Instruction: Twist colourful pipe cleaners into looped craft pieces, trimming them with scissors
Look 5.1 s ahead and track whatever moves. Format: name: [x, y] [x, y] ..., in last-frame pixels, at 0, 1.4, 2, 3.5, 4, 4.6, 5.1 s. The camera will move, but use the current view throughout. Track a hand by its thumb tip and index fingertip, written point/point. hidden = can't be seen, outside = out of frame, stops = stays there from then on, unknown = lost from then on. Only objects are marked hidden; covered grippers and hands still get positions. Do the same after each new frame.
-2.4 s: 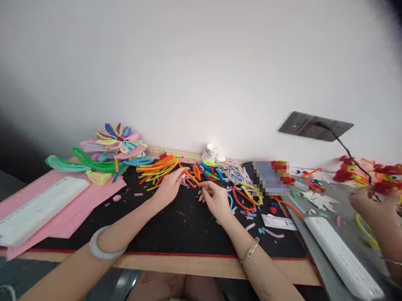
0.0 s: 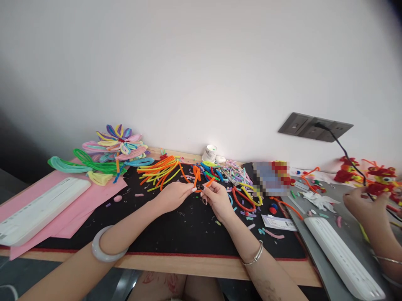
right hand: [202, 186]/[203, 189] [206, 182]/[210, 185] [210, 181]/[210, 181] [209, 181]/[210, 184] [205, 186]/[205, 187] [204, 186]/[203, 188] [201, 193]/[198, 189]

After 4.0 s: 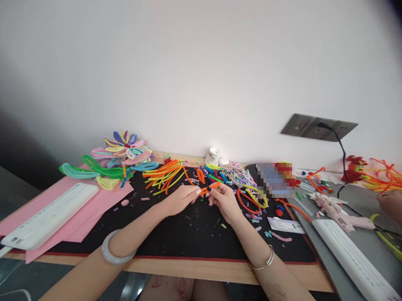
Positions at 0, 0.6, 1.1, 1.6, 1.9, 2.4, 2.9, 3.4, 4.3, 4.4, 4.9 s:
orange pipe cleaner: [205, 191] [200, 189] [199, 195] [200, 198] [201, 201] [201, 203] [201, 188] [200, 186] [201, 197] [200, 196] [201, 203]
left hand: [200, 191]/[197, 203] [200, 187]/[198, 197] [200, 191]/[196, 200] [202, 196]/[198, 205] [203, 197]/[201, 205] [205, 201]/[203, 207] [200, 189]/[200, 196] [199, 186]/[194, 195] [202, 193]/[199, 202] [203, 193]/[199, 202] [205, 200]/[203, 207]
right hand: [210, 189]/[210, 190] [209, 189]/[208, 191] [206, 196]/[203, 192] [203, 196]/[204, 199] [204, 195]/[204, 205] [205, 197]/[207, 206] [209, 189]/[206, 198] [207, 191]/[205, 201] [204, 197]/[203, 196] [205, 195]/[204, 197] [206, 196]/[209, 204]

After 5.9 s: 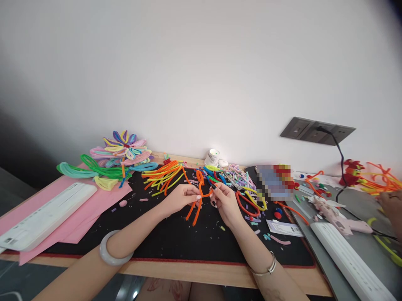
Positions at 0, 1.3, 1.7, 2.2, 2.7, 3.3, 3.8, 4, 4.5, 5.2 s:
orange pipe cleaner: [200, 201] [196, 200] [201, 198] [201, 193] [200, 192] [200, 191] [201, 191] [199, 190] [198, 188] [202, 193]
left hand: [203, 197]/[202, 199] [199, 190]/[197, 184] [200, 193]/[201, 193] [199, 188]/[200, 189] [199, 190]/[198, 193] [199, 189]/[197, 192] [198, 187]/[196, 191] [198, 186]/[197, 189] [197, 186]/[196, 187] [202, 195]/[197, 198]
right hand: [214, 186]/[214, 189] [202, 203]/[201, 195] [209, 190]/[208, 186] [208, 193]/[204, 193] [208, 194]/[211, 188] [205, 193]/[206, 200] [204, 195]/[205, 202] [203, 197]/[205, 204] [206, 195]/[207, 201] [213, 190]/[215, 195]

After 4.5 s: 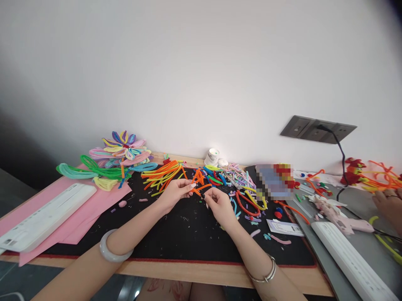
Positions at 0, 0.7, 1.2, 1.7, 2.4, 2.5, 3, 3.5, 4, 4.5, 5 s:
orange pipe cleaner: [197, 188] [202, 193] [204, 196] [205, 195] [203, 191] [203, 191] [204, 194] [204, 191] [204, 195] stops
left hand: [197, 186]/[196, 187] [202, 195]/[197, 198] [202, 200]/[200, 199] [202, 198]/[197, 201] [202, 193]/[196, 198] [202, 194]/[197, 199] [203, 197]/[196, 202] [200, 191]/[195, 198] [204, 201]/[197, 206] [204, 201]/[202, 204] [202, 200]/[201, 205]
right hand: [205, 195]/[206, 201] [213, 190]/[215, 195] [207, 191]/[208, 194] [210, 188]/[210, 195] [204, 193]/[205, 195] [205, 194]/[207, 198] [208, 190]/[210, 198] [211, 187]/[212, 194] [206, 193]/[205, 199] [206, 192]/[207, 195] [207, 191]/[208, 198]

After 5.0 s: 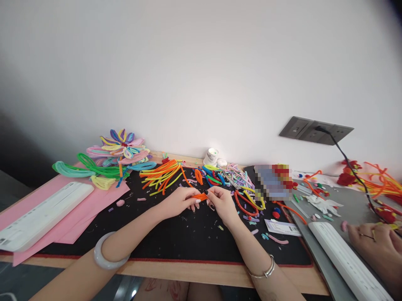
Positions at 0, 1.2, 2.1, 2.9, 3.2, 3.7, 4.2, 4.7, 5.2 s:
orange pipe cleaner: [200, 197] [200, 195] [203, 195] [204, 197] [205, 198] [194, 209] [193, 193] [192, 188] [192, 185]
scissors with red and yellow handles: [245, 196] [245, 196] [245, 196] [245, 196] [245, 196] [245, 196] [243, 195] [250, 183] [230, 191]
left hand: [201, 200]/[200, 204] [196, 197]/[195, 205] [199, 197]/[198, 203] [203, 197]/[197, 208] [199, 198]/[200, 200] [204, 203]/[198, 214] [199, 185]/[200, 192] [196, 182]/[195, 188] [195, 180]/[192, 186]
right hand: [206, 191]/[207, 198] [205, 190]/[205, 205] [205, 193]/[208, 204] [208, 196]/[206, 204] [206, 195]/[210, 204] [207, 200]/[207, 211] [251, 201]/[249, 194] [252, 193]/[257, 192] [229, 198]/[234, 195]

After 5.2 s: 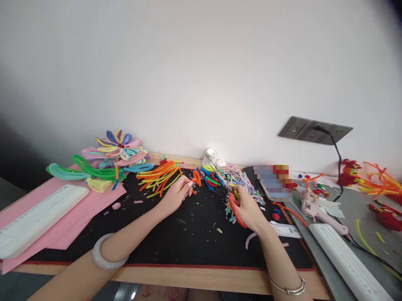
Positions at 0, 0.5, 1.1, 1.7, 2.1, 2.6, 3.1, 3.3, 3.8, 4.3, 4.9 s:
scissors with red and yellow handles: [229, 193] [217, 200] [215, 200] [215, 200] [215, 201] [215, 202] [215, 202] [216, 202] [215, 204] [214, 202] [219, 202]
left hand: [192, 182]/[190, 188] [193, 183]/[191, 190] [194, 185]/[195, 189] [195, 186]/[194, 192] [196, 186]/[195, 193] stops
right hand: [228, 200]/[233, 196] [216, 209]/[221, 205] [217, 210]/[222, 209] [218, 209]/[224, 211] [218, 210]/[226, 212] [216, 210]/[225, 214] [216, 214]/[221, 211] [215, 213]/[220, 211] [215, 210]/[221, 216] [214, 214]/[219, 210] [218, 204]/[223, 213]

